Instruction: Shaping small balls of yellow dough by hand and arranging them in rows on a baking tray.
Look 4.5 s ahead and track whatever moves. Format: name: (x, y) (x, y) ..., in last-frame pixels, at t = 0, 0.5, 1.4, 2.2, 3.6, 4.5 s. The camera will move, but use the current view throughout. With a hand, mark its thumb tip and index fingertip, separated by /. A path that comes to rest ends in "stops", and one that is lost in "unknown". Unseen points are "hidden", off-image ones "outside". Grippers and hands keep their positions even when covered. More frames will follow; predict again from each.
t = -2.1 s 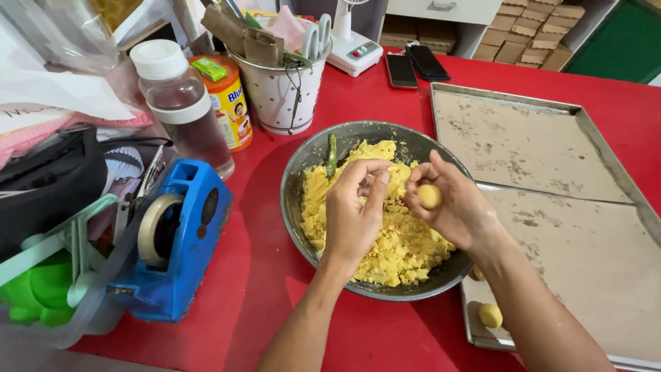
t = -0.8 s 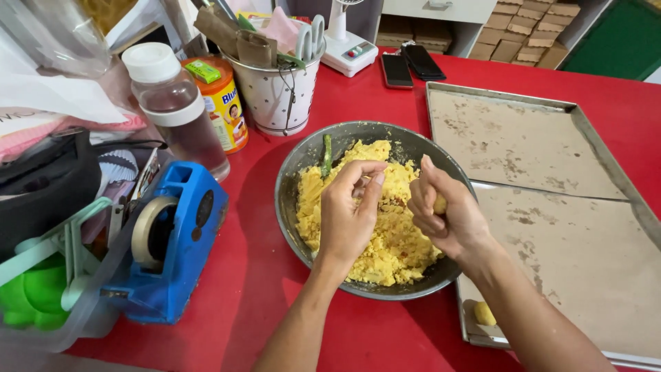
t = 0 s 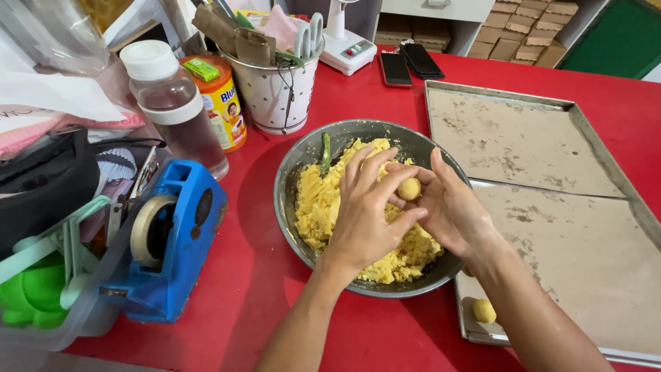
yellow dough ball: (409, 189) (418, 203) (502, 272) (502, 270) (497, 276) (522, 233)
left hand: (420, 210)/(415, 175) (440, 225)/(429, 177) (418, 195)/(417, 177) (415, 193)/(417, 178) (418, 194)/(420, 179) (419, 200)/(426, 188)
right hand: (442, 150)/(390, 172) (427, 155)/(398, 178) (492, 285)/(488, 254) (497, 290)/(487, 247) (499, 289)/(491, 260) (513, 244)/(522, 221)

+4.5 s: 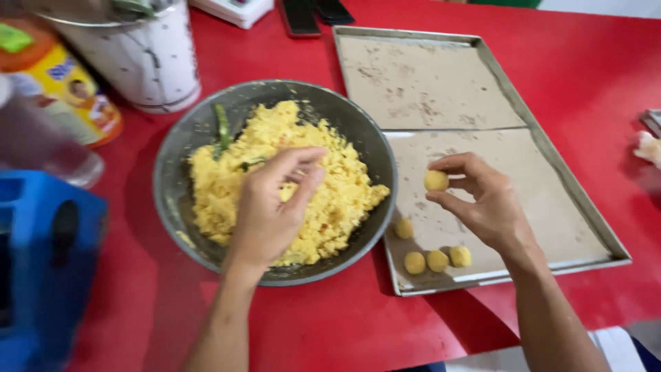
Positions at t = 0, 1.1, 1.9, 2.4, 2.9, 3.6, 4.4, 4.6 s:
yellow dough ball: (436, 181) (423, 227) (423, 225) (422, 226) (420, 184) (422, 227) hidden hidden
left hand: (320, 170)/(327, 154) (301, 166)/(312, 144) (302, 166)/(307, 145) (292, 160)/(300, 143) (301, 169)/(308, 151) (231, 140)/(235, 128) (203, 142)/(209, 125) (203, 142)/(209, 127)
right hand: (429, 194)/(435, 169) (425, 241)/(413, 210) (446, 232)/(430, 201) (420, 242)/(415, 213) (416, 202)/(417, 171) (420, 205)/(415, 184) (282, 152)/(269, 136) (287, 146)/(280, 137)

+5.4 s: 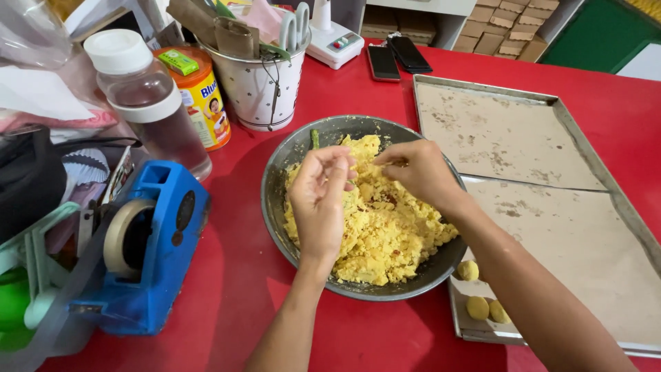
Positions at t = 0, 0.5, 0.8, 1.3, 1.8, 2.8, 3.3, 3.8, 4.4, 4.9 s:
yellow dough ball: hidden hidden hidden (398, 175) (405, 169) (428, 163) (417, 171) (430, 178) hidden hidden
left hand: (342, 161)/(353, 152) (357, 164)/(368, 154) (361, 171)/(371, 159) (394, 193)/(386, 169) (390, 181)/(387, 150) (385, 177)/(387, 155) (386, 172)/(386, 156) (384, 173)/(388, 159) stops
right hand: (382, 175)/(372, 165) (369, 182)/(368, 169) (378, 175)/(375, 172) (399, 170)/(389, 162) (394, 170)/(390, 162) (449, 128)/(408, 145) (425, 138)/(400, 166) (433, 127)/(422, 182) (423, 204)/(405, 186) (420, 205)/(412, 197)

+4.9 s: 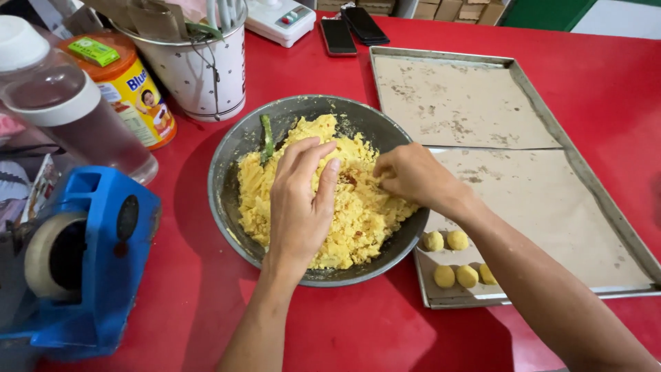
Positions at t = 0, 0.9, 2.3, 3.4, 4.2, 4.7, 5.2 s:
yellow dough ball: hidden hidden (357, 156) (368, 165) (377, 151) (377, 142) (371, 152)
left hand: (331, 159)/(335, 144) (330, 162)/(335, 147) (355, 174)/(351, 161) (331, 148)/(338, 138) (327, 146)/(344, 141) (337, 161)/(342, 148) (337, 159)/(337, 166)
right hand: (383, 185)/(373, 177) (384, 190)/(368, 183) (358, 142)/(340, 132) (365, 119)/(353, 162) (373, 103)/(356, 147) (378, 106)/(353, 135) (374, 106)/(341, 145)

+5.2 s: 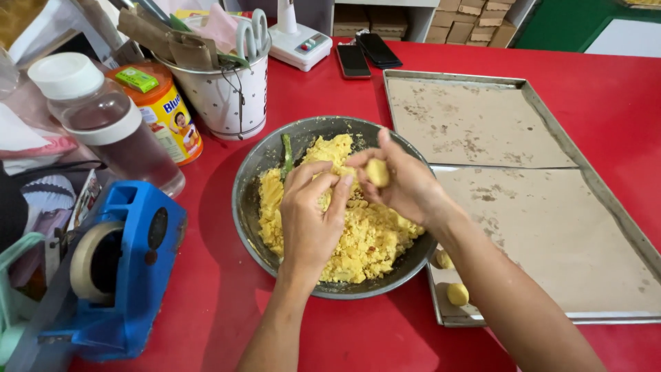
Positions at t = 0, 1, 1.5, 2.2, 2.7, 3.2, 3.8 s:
yellow dough ball: (378, 173) (394, 174) (390, 170) (386, 164) (397, 182) hidden hidden
left hand: (345, 180)/(345, 187) (344, 182)/(351, 173) (343, 182)/(350, 173) (341, 178)/(345, 174) (347, 184)/(349, 179) stops
right hand: (381, 129)/(349, 166) (384, 123)/(384, 184) (384, 122)/(385, 178) (394, 127)/(366, 148) (394, 128)/(386, 187) (381, 135)/(383, 188) (367, 136)/(376, 192)

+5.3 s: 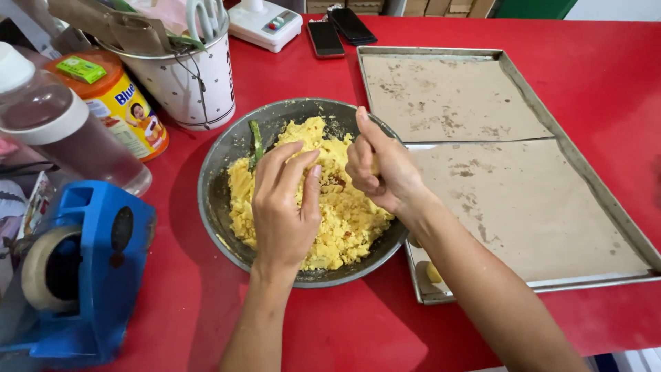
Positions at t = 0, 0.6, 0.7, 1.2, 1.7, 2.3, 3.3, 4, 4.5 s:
yellow dough ball: (374, 165) (362, 171) (363, 171) (353, 181) (347, 178) (340, 170) stops
yellow dough ball: (415, 240) (415, 240) (415, 240) (415, 240) (433, 219) (420, 139) (404, 155) (449, 171) (426, 234)
left hand: (314, 165)/(319, 155) (315, 165)/(320, 153) (334, 171)/(332, 155) (361, 194)/(364, 168) (355, 189)/(357, 162) (346, 182)/(345, 153) stops
right hand: (368, 109)/(365, 166) (354, 115)/(340, 177) (350, 121)/(346, 181) (426, 154)/(421, 137) (432, 228)/(421, 207) (429, 95)/(403, 122) (395, 111)/(408, 146) (440, 188)/(428, 173) (424, 248)/(416, 220)

